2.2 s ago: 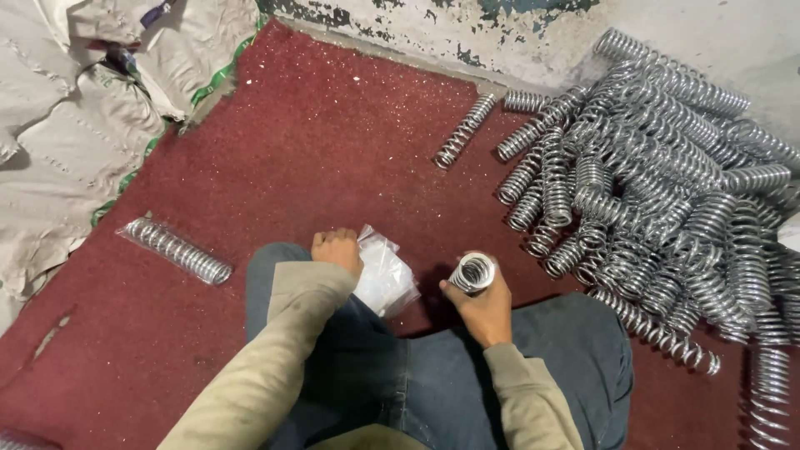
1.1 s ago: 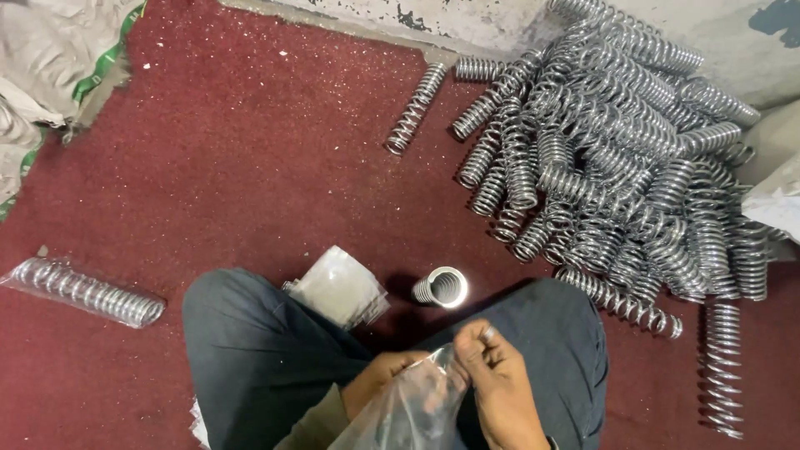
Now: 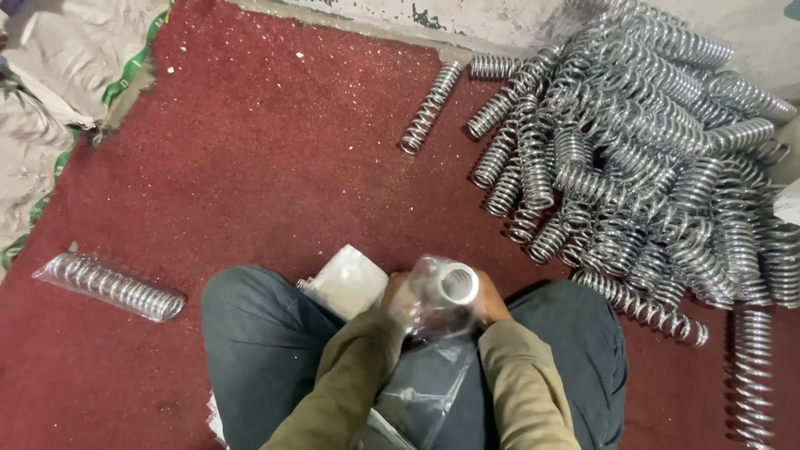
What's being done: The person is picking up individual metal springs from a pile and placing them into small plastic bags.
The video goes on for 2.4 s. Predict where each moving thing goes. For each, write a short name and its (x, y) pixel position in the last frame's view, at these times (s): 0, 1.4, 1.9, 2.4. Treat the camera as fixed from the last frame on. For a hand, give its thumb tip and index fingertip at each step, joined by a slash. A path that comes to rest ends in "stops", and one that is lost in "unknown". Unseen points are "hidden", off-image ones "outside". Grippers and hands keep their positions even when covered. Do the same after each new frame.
chrome coil spring: (450, 288) (440, 294) (61, 307) (112, 311)
clear plastic bag: (438, 302) (447, 295) (64, 305) (110, 309)
stack of clear plastic bags: (346, 283) (346, 283) (346, 283) (338, 300)
left hand: (427, 275)/(433, 288) (408, 337)/(378, 287) (113, 314)/(46, 322) (234, 399)/(224, 374)
right hand: (450, 276)/(454, 277) (443, 284)/(438, 280) (360, 369)/(350, 337) (332, 305)/(302, 269)

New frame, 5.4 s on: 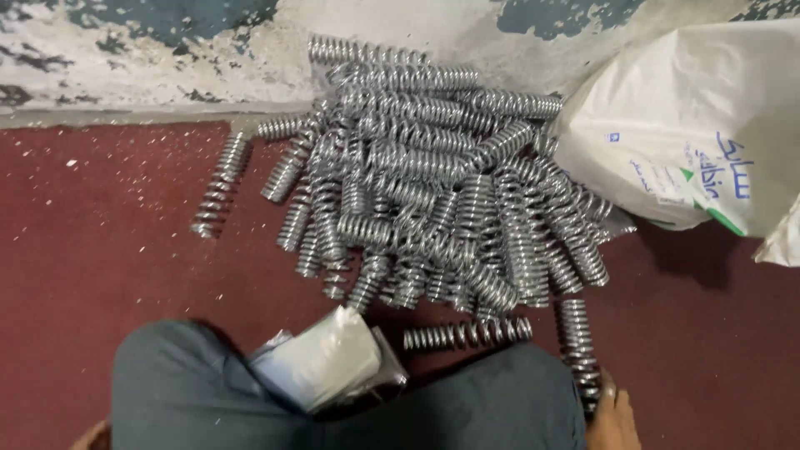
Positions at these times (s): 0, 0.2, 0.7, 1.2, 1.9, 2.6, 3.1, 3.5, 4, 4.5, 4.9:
chrome coil spring: (579, 352) (602, 384) outside (329, 413) (318, 382) (318, 382) (318, 382) (344, 367) (366, 358) (275, 374) (245, 385)
clear plastic bag: hidden hidden hidden (314, 401) outside outside outside (314, 412) (334, 384) (225, 405) (189, 417)
stack of clear plastic bags: (325, 359) (325, 359) (322, 372) (243, 353) stops
right hand: (582, 417)/(607, 374) (602, 421)/(613, 403) outside/(464, 425) (341, 439)/(364, 377) outside outside (351, 371)/(344, 377) (348, 349)/(346, 349) (377, 368)/(381, 339) (317, 424)/(308, 377) (320, 402)/(313, 355)

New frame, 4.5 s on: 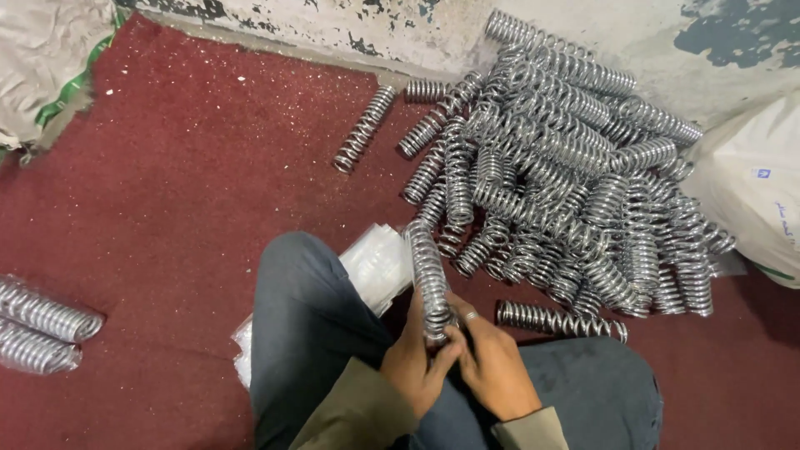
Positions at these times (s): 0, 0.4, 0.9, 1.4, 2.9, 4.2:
chrome coil spring: (429, 283) (432, 274) (222, 291) outside (27, 385) (27, 385)
clear plastic bag: (428, 280) (430, 270) (207, 287) outside (27, 385) (27, 385)
chrome coil spring: (561, 323) (561, 323) (561, 323) (567, 327) (462, 311) (466, 307)
clear plastic bag: hidden hidden hidden hidden (409, 418) (469, 316)
left hand: (453, 341)/(420, 291) (478, 308)/(472, 311) (270, 326)/(255, 298) (50, 354)/outside (403, 369)/(424, 364) (439, 288)/(438, 305)
right hand: (450, 336)/(446, 296) (469, 314)/(472, 273) (352, 367)/(359, 294) (605, 319)/(633, 333) (455, 364)/(451, 376) (470, 301)/(468, 302)

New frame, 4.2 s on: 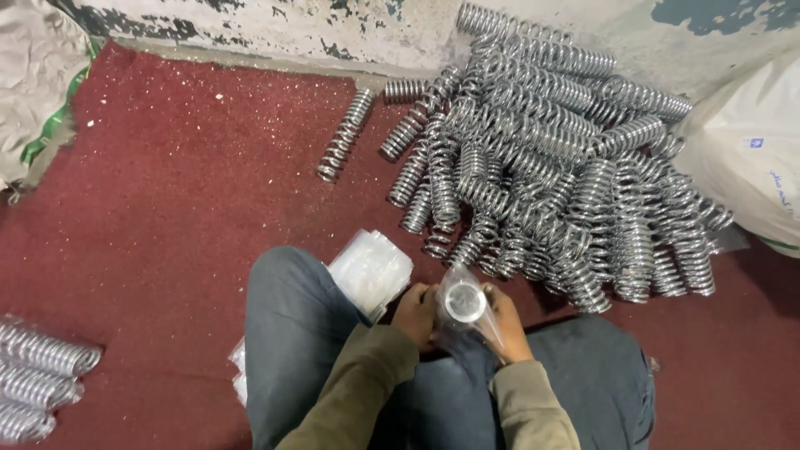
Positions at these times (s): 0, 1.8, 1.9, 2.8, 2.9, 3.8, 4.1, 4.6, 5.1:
chrome coil spring: (464, 304) outside outside hidden hidden hidden hidden outside outside
clear plastic bag: (468, 312) outside outside hidden hidden hidden hidden outside outside
chrome coil spring: hidden hidden (589, 253) (692, 227) (740, 252) (603, 301) (618, 355) (486, 303) (449, 301)
chrome coil spring: hidden hidden (510, 200) (596, 219) (612, 231) (492, 268) (594, 203) stops
left hand: (435, 287)/(437, 304) (54, 379)/(11, 395) outside (352, 270)/(334, 249) (345, 245)/(352, 242) (527, 273)/(487, 258) (507, 193)/(487, 196) (349, 258)/(343, 254) (406, 309)/(409, 311)
right hand: (466, 298)/(465, 299) (572, 288)/(574, 257) (584, 288)/(595, 270) (730, 262)/(757, 232) (768, 268)/(780, 288) (598, 360)/(635, 350) (567, 357)/(596, 331) (454, 302)/(479, 278) (456, 305)/(459, 303)

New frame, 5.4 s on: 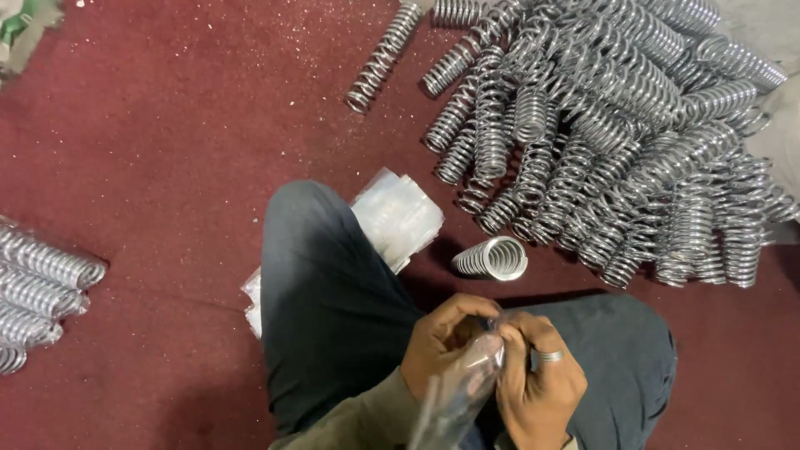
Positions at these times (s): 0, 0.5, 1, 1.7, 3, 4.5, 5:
chrome coil spring: (490, 259) (490, 259) (490, 259) (490, 259) (441, 253) hidden outside
clear plastic bag: (460, 390) (466, 370) (506, 382) (512, 316) (442, 261) hidden outside
chrome coil spring: (669, 169) (669, 169) (669, 169) (669, 169) (669, 169) (672, 209) (494, 261)
left hand: (491, 336)/(490, 323) (485, 335)/(486, 333) (499, 331)/(510, 329) (485, 235)/(487, 244) (459, 275)/(426, 253) unknown
right hand: (513, 325)/(512, 327) (522, 312)/(524, 319) (516, 306)/(523, 311) (525, 249)/(517, 253) (443, 319)/(470, 251) (615, 213)/(668, 210) (483, 243)/(506, 242)

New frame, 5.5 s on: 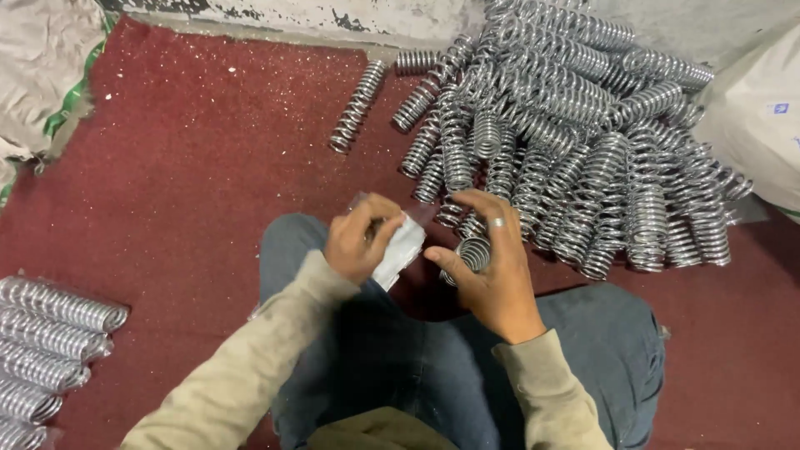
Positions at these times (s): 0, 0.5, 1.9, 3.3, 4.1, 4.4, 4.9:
chrome coil spring: (468, 259) (468, 259) (473, 270) (380, 244) outside hidden hidden
clear plastic bag: (394, 225) (456, 364) (471, 287) (373, 226) outside hidden hidden
chrome coil spring: (608, 188) (608, 188) (608, 188) hidden (624, 199) (501, 264) (464, 262)
clear plastic bag: hidden hidden hidden hidden hidden (369, 215) (420, 246)
left hand: (403, 214)/(393, 214) (460, 316)/(460, 324) (450, 295)/(455, 296) (395, 274)/(390, 261) (194, 267)/(187, 253) (359, 211)/(348, 204) (416, 222)/(411, 222)
right hand: (429, 251)/(457, 214) (487, 295)/(493, 312) (479, 264)/(477, 262) (460, 316)/(453, 269) (578, 197)/(590, 183) (538, 215)/(523, 223) (439, 249)/(464, 215)

